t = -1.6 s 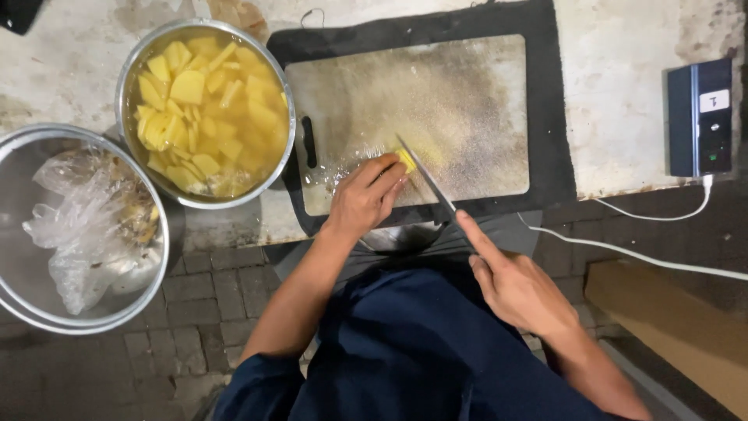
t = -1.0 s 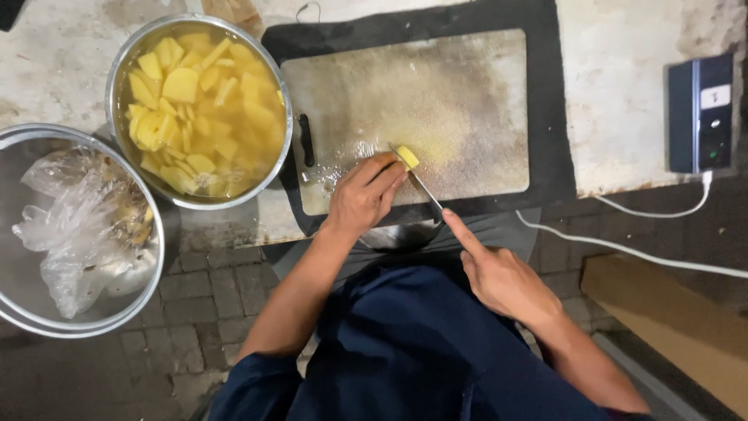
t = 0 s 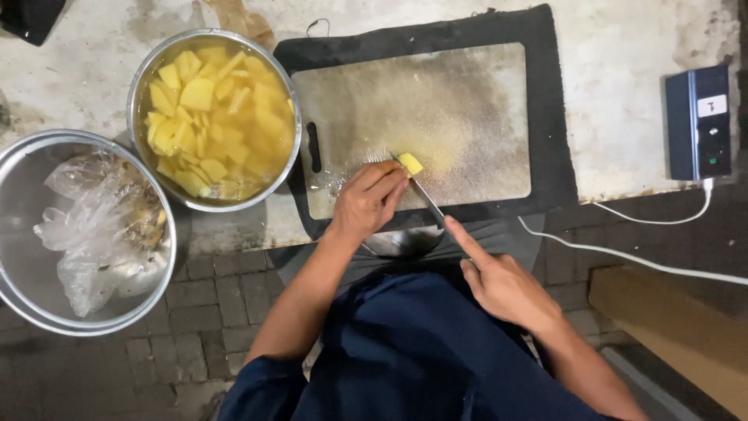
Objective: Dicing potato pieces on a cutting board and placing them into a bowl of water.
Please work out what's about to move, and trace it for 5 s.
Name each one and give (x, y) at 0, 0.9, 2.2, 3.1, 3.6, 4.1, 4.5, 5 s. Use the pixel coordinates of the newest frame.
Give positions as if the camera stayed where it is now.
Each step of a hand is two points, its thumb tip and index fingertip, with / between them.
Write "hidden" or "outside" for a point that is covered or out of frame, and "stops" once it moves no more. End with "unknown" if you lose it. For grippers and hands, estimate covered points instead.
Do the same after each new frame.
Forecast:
kitchen knife: (432, 208) (443, 211) (422, 222) (425, 223) (422, 224) (418, 226) (418, 223) (421, 220)
pile of potato slices: (216, 120) (216, 120) (230, 120) (226, 135) (224, 134) (223, 128) (229, 118) (221, 125)
left hand: (408, 183)/(409, 177) (230, 141)/(206, 134) (247, 158)/(183, 88) (174, 86)/(160, 80) (182, 127)/(172, 110) (211, 187)/(186, 154) (203, 185)/(194, 114) (206, 152)/(176, 109)
right hand: (469, 268)/(446, 219) (465, 266)/(462, 211) (445, 272)/(435, 218) (450, 275)/(442, 222) (447, 274)/(439, 224) (445, 276)/(436, 225) (445, 276)/(439, 224) (447, 272)/(442, 221)

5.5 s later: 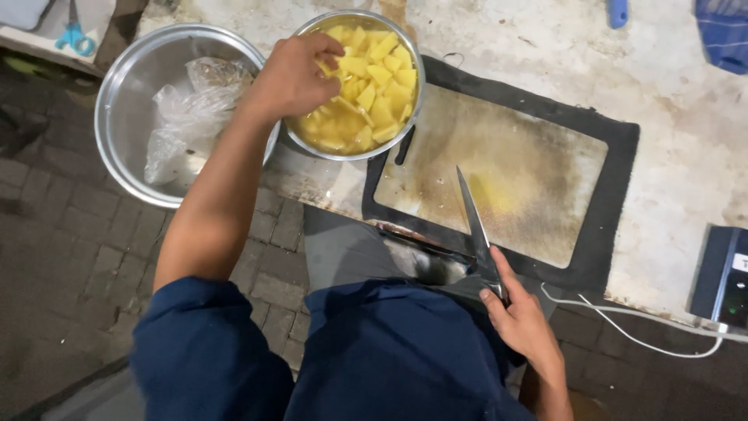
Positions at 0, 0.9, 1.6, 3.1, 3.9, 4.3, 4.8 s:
kitchen knife: (479, 237) (501, 236) (507, 228) (507, 230) (498, 233) stops
yellow potato piece: (331, 67) (476, 178) (487, 175) stops
left hand: (332, 80)/(342, 53) (474, 181)/(462, 182) (482, 189)/(490, 187) (476, 189)/(484, 187) (471, 190)/(478, 191) stops
right hand: (484, 293)/(494, 248) (507, 294)/(512, 252) (519, 290)/(516, 248) (520, 295)/(516, 248) (513, 296)/(510, 250) (504, 292)/(500, 247) (503, 299)/(501, 251)

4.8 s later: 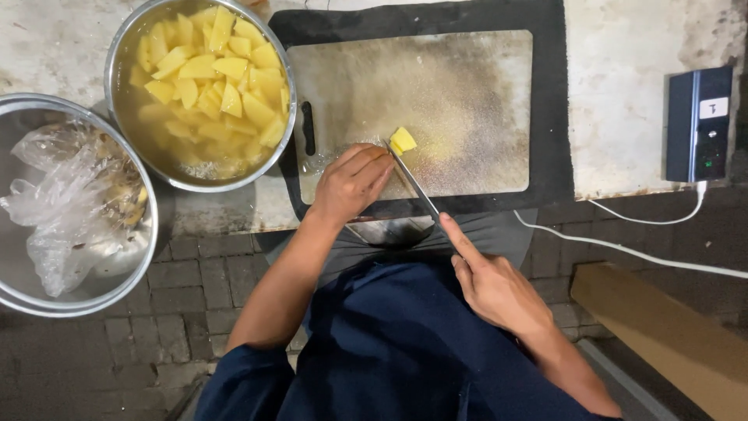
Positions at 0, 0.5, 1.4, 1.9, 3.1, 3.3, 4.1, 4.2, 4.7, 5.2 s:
kitchen knife: (428, 201) (454, 198) (359, 187) (418, 193) (418, 216) (412, 216) (415, 211) (416, 211) (420, 206) (418, 203)
yellow potato piece: (401, 141) (400, 142) (279, 134) hidden hidden hidden hidden hidden hidden hidden
pile of potato slices: (208, 89) (208, 89) (208, 89) (220, 91) (222, 102) (219, 104) (214, 102) (212, 105) (213, 96) (219, 90)
left hand: (393, 162)/(396, 161) (391, 158)/(394, 151) (282, 145)/(273, 121) (266, 130)/(179, 34) (195, 80)/(146, 67) (195, 82)/(156, 73) (178, 100)/(162, 66) (154, 67)/(161, 58) (231, 194)/(173, 94) (210, 162)/(168, 79)
right hand: (461, 266)/(443, 215) (488, 267)/(474, 213) (405, 239)/(374, 192) (447, 249)/(443, 195) (443, 263)/(434, 213) (439, 263)/(429, 215) (443, 261)/(434, 211) (443, 261)/(435, 212) (448, 255)/(437, 206) (446, 254)/(436, 205)

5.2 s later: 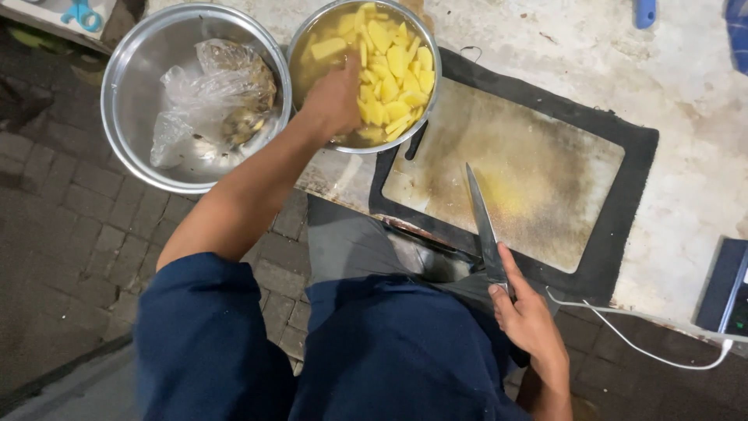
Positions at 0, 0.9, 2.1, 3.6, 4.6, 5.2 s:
kitchen knife: (487, 235) (488, 238) (487, 235) (515, 239) stops
left hand: (343, 121)/(352, 46) (351, 72)/(358, 56) (321, 94)/(361, 69) (497, 187)/(506, 184) (495, 184)/(499, 186) (492, 183)/(495, 186)
right hand: (495, 288)/(501, 244) (494, 290)/(502, 246) (491, 287)/(500, 244) (524, 300)/(523, 260) stops

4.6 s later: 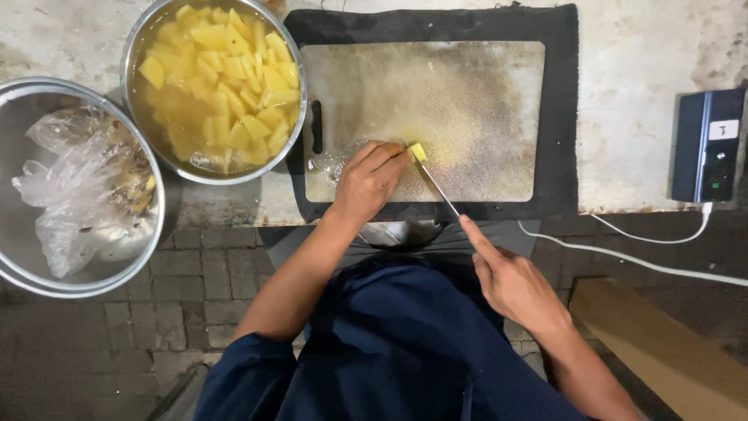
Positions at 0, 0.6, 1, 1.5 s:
kitchen knife: (448, 202) (445, 204) (473, 207) (442, 216)
yellow potato piece: (416, 152) (415, 153) (415, 154) (393, 155)
left hand: (407, 156)/(413, 156) (404, 156)/(408, 158) (406, 155)/(421, 140) (384, 159)/(392, 146)
right hand: (481, 262)/(463, 218) (482, 267)/(463, 222) (504, 274)/(492, 228) (467, 264)/(460, 214)

